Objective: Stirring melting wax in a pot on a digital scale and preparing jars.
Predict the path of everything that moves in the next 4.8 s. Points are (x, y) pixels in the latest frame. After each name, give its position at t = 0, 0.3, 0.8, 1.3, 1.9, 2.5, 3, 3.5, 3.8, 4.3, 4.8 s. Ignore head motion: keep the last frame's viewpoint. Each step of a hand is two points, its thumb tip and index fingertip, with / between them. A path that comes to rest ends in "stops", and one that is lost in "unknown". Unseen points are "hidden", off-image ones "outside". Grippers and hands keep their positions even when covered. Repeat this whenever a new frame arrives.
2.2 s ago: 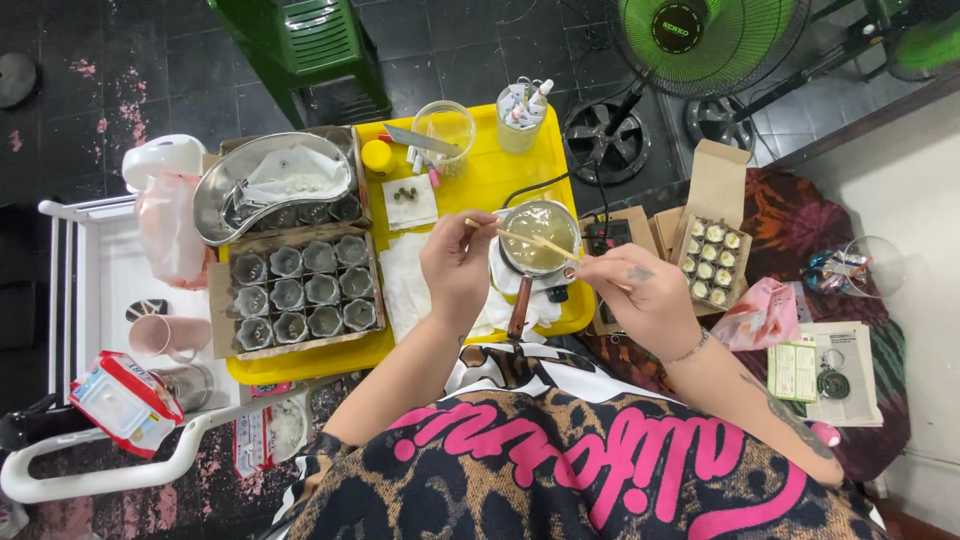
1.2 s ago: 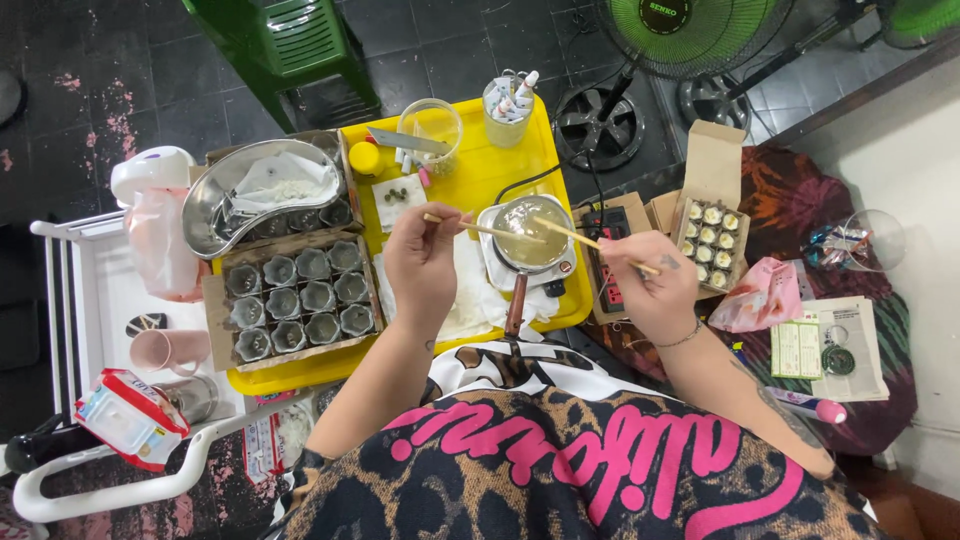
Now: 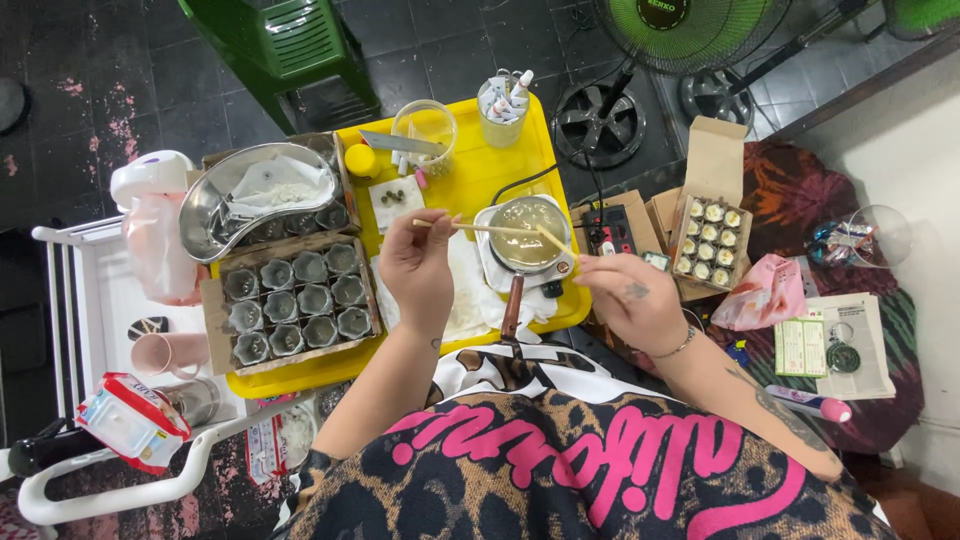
wooden chopstick: (579, 260) (546, 266) (586, 249) (587, 246) (591, 250) (580, 251) (567, 268) (544, 272) (573, 254) (578, 267) (555, 255)
left hand: (445, 222)/(438, 216) (471, 226)/(460, 222) (465, 229)/(458, 224) (458, 217)/(451, 213) (451, 220)/(449, 209) (453, 215)/(451, 206) (445, 213)/(438, 205) (455, 208)/(447, 205) (438, 213)/(430, 210) (443, 201)/(434, 200) (470, 217)/(458, 211)
right hand: (595, 282)/(582, 280) (570, 309)/(560, 306) (603, 266)/(600, 260) (609, 282)/(607, 276) (611, 262)/(607, 263) (608, 277)/(604, 279) (588, 299)/(574, 301) (562, 328)/(551, 321) (596, 288)/(577, 284) (617, 301)/(607, 306) (585, 289)/(571, 296)

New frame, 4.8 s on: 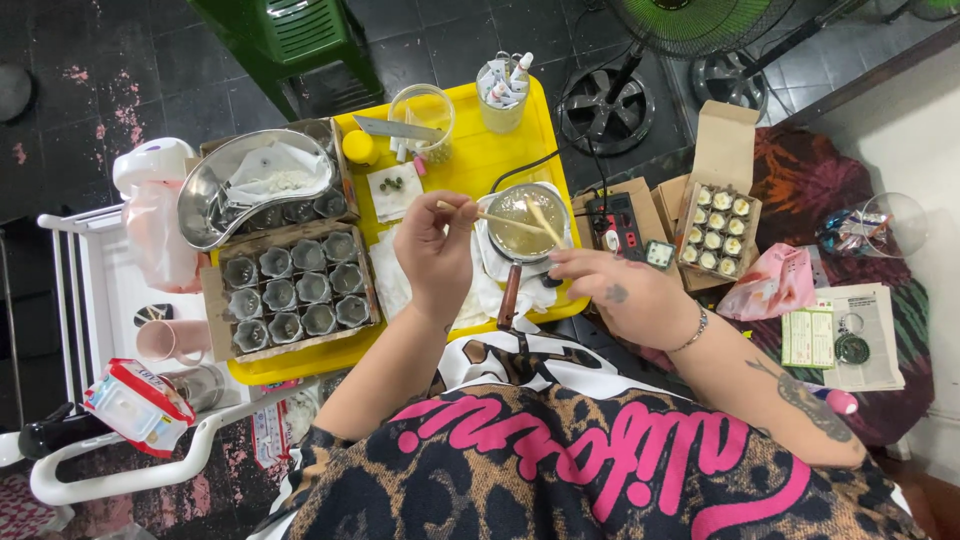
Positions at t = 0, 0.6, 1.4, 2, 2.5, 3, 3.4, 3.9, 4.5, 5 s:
wooden chopstick: (490, 218) (480, 209) (478, 209) (483, 208) (481, 213) (500, 216) (544, 217) (545, 201) (591, 216) (618, 213)
wooden chopstick: (561, 246) (577, 247) (576, 253) (558, 256) (566, 250) (589, 255) (607, 227) (602, 212) (593, 221) (618, 218)
small steel pot with wooden handle: (526, 222) (526, 222) (526, 222) (526, 222) (526, 222) (526, 222) (526, 222) (526, 222) (526, 222) (559, 215)
left hand: (474, 207)/(463, 201) (455, 194)/(447, 191) (461, 199)/(448, 193) (467, 199)/(453, 192) (465, 206)/(457, 198) (482, 202)/(482, 194) (546, 218)/(557, 203) (547, 204)/(558, 181) (545, 218)/(538, 193) (557, 288)/(551, 284)
right hand: (590, 281)/(576, 288) (607, 294)/(606, 302) (603, 292)/(599, 295) (576, 297)/(568, 303) (603, 290)/(595, 295) (613, 284)/(604, 284) (594, 233)/(598, 218) (591, 213)/(594, 203) (570, 202)/(588, 206) (616, 189)/(627, 188)

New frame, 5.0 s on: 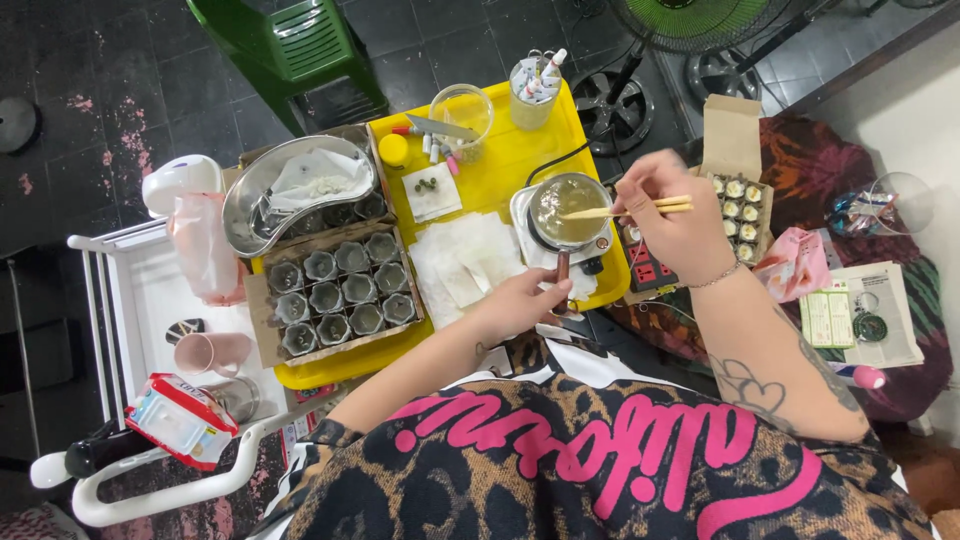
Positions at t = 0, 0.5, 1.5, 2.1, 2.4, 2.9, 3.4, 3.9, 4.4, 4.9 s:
wooden chopstick: (627, 207) (597, 204) (615, 198) (640, 181) (622, 226) (604, 161) (640, 172) (614, 173) (634, 181) (619, 205)
wooden chopstick: (627, 212) (600, 210) (615, 202) (640, 185) (623, 231) (608, 164) (642, 177) (617, 177) (636, 185) (622, 209)
left hand: (569, 285)/(563, 282) (568, 294)/(571, 288) (562, 293)/(566, 290) (565, 296)/(569, 291) (566, 296)/(570, 294) (568, 297)/(575, 296) (566, 299)/(572, 294) (568, 279)/(576, 292) (562, 278)/(565, 294) (564, 279)/(568, 291)
right hand: (624, 183)/(634, 181) (583, 190)/(591, 207) (612, 184)/(612, 202) (633, 153)/(631, 185) (617, 205)/(617, 229) (589, 148)/(593, 166) (635, 138)/(635, 172) (597, 161)/(605, 176) (625, 145)/(630, 181) (617, 167)/(615, 198)

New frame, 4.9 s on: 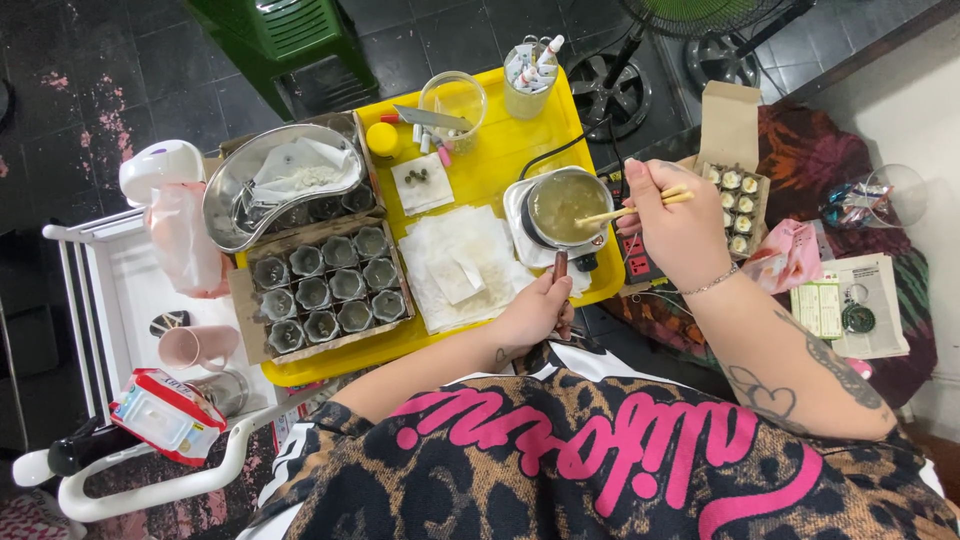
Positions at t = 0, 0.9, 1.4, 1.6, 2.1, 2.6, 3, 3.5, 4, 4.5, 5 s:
wooden chopstick: (631, 207) (631, 215) (599, 209) (606, 199) (645, 191) (597, 204) (573, 183) (619, 219) (626, 214) (605, 222) (634, 217)
wooden chopstick: (634, 212) (635, 220) (602, 213) (608, 205) (647, 197) (601, 207) (576, 187) (620, 226) (627, 221) (604, 228) (635, 224)
right hand: (630, 168)/(627, 199) (626, 177)/(625, 212) (603, 171)/(597, 202) (598, 176)/(600, 203) (665, 152)/(654, 190) (572, 206)/(594, 212) (550, 187)/(588, 202) (593, 222)/(617, 237) (609, 214)/(621, 231) (594, 227)/(596, 240) (628, 200)/(636, 222)

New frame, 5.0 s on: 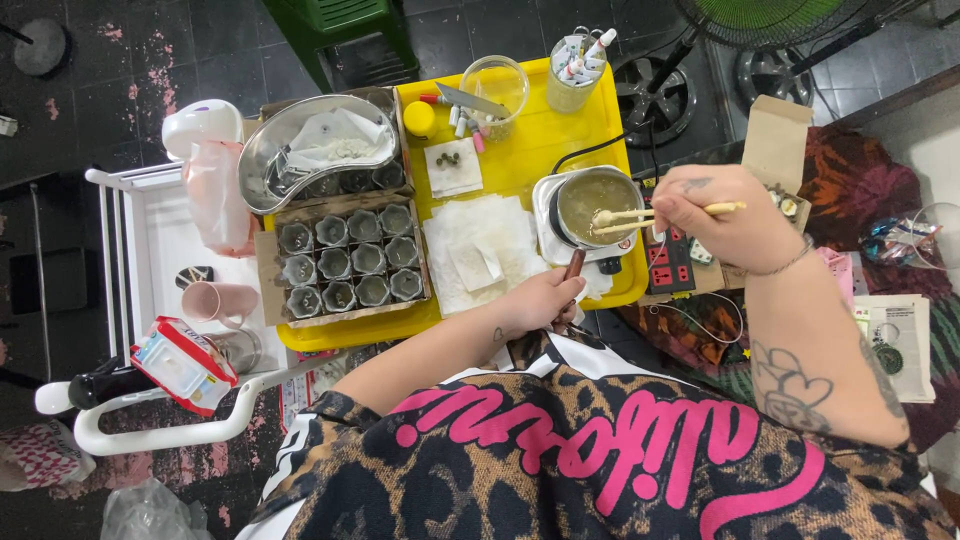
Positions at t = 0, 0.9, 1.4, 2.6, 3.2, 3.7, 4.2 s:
wooden chopstick: (667, 212) (595, 150) (666, 155) (668, 189) (675, 219) (674, 221) (673, 227)
wooden chopstick: (667, 219) (600, 153) (669, 160) (667, 197) (673, 223) (669, 225) (670, 231)
right hand: (664, 192)/(669, 217) (572, 147)/(593, 167) (656, 121)/(660, 163) (664, 167)/(663, 198) (677, 205)/(666, 229) (687, 217)/(665, 233) (690, 221)/(668, 238)

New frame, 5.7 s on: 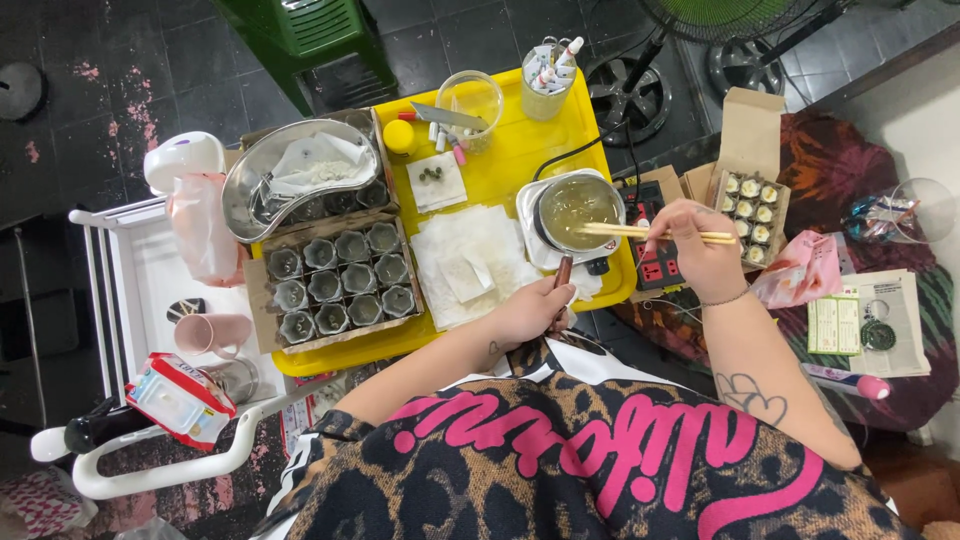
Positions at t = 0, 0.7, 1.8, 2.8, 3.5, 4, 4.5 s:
wooden chopstick: (658, 231) (657, 219) (670, 231) (633, 235) (702, 251) (687, 245) (654, 231)
wooden chopstick: (655, 235) (657, 225) (672, 236) (631, 241) (700, 256) (677, 254) (650, 237)
small steel pot with wooden handle: (579, 213) (581, 212) (580, 214) (584, 216) (601, 223) (592, 223) (581, 227)
left hand: (573, 288)/(570, 301) (575, 288)/(574, 300) (569, 282)/(578, 278) (583, 287)/(592, 284) (600, 287)/(611, 287) (581, 289)/(594, 287) (566, 296)/(581, 290)
right hand: (676, 214)/(655, 235) (673, 197)/(655, 216) (667, 219)/(659, 231) (626, 238)/(621, 241) (717, 244)/(713, 233) (676, 240)/(669, 255) (672, 221)/(648, 229)

